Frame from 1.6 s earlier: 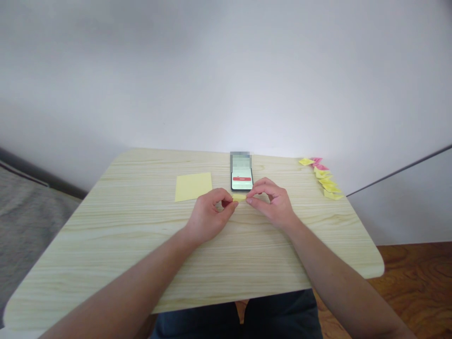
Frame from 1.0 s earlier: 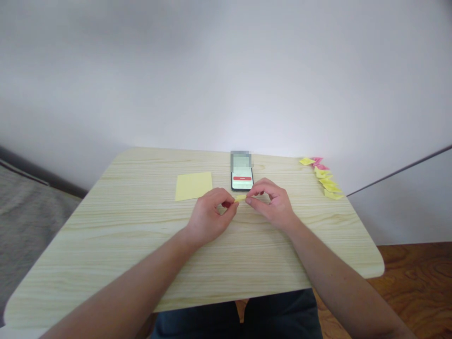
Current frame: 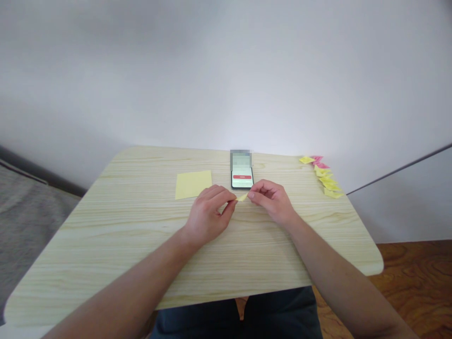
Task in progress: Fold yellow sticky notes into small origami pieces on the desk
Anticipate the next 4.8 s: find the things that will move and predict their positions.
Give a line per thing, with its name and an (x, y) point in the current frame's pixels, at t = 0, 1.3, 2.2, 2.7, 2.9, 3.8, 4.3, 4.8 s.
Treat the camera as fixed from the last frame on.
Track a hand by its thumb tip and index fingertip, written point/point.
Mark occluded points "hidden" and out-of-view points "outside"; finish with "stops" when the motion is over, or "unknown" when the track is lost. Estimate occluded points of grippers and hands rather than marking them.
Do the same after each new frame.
left hand: (234, 203)/(237, 204) (239, 197)/(241, 203) (239, 196)/(236, 193) (239, 197)/(244, 189) (240, 197)/(245, 192) (243, 199)/(247, 191) (239, 205)/(245, 191) (240, 202)/(240, 189)
right hand: (248, 195)/(251, 197) (249, 194)/(247, 203) (248, 197)/(244, 202) (248, 197)/(244, 201) (247, 197)/(243, 202) (247, 201)/(244, 201) (247, 200)/(245, 199) (250, 196)/(247, 198)

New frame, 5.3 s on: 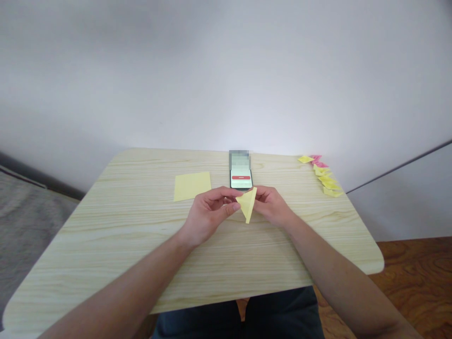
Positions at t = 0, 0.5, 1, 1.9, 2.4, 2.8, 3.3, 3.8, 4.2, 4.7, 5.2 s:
folded yellow sticky note: (248, 202) (249, 205) (247, 205) (239, 201) (238, 203) (240, 206) (241, 196) (243, 196) (243, 196) (243, 198) (241, 200)
left hand: (240, 206)/(241, 195) (241, 209)/(245, 197) (243, 204)/(244, 199) (238, 198)/(234, 200) (235, 194)/(232, 197) (237, 198)/(235, 200) (238, 200)/(236, 187) (242, 206)/(244, 204) (243, 206)/(242, 204) (242, 205)/(243, 199) (240, 199)/(240, 199)
right hand: (244, 204)/(242, 201) (242, 205)/(244, 198) (244, 202)/(247, 208) (243, 202)/(244, 203) (242, 206)/(247, 208) (241, 206)/(245, 207) (243, 202)/(243, 188) (245, 202)/(244, 188) (245, 203)/(245, 194) (246, 202)/(245, 194) (243, 202)/(243, 200)

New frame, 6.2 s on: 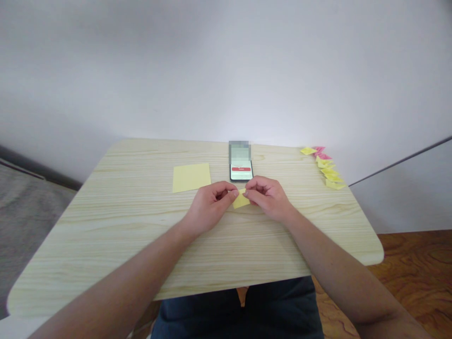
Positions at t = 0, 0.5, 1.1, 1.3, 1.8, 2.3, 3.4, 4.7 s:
left hand: (239, 192)/(239, 197) (239, 193)/(237, 194) (240, 192)/(235, 195) (239, 192)/(234, 196) (238, 192)/(234, 196) (238, 194)/(232, 208) (239, 195)/(227, 207) (241, 200)/(229, 212)
right hand: (245, 194)/(247, 195) (245, 191)/(247, 194) (244, 192)/(248, 195) (244, 191)/(250, 197) (244, 192)/(250, 200) (244, 192)/(247, 198) (241, 195)/(245, 202) (243, 197)/(249, 204)

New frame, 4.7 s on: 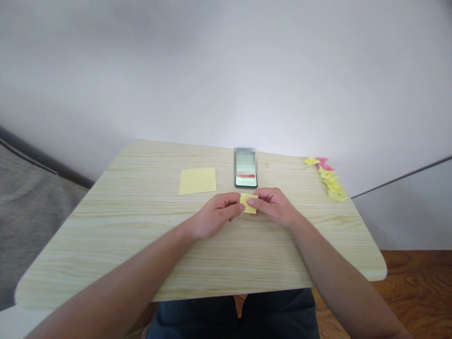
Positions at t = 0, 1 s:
left hand: (246, 206)/(234, 217) (243, 196)/(239, 206)

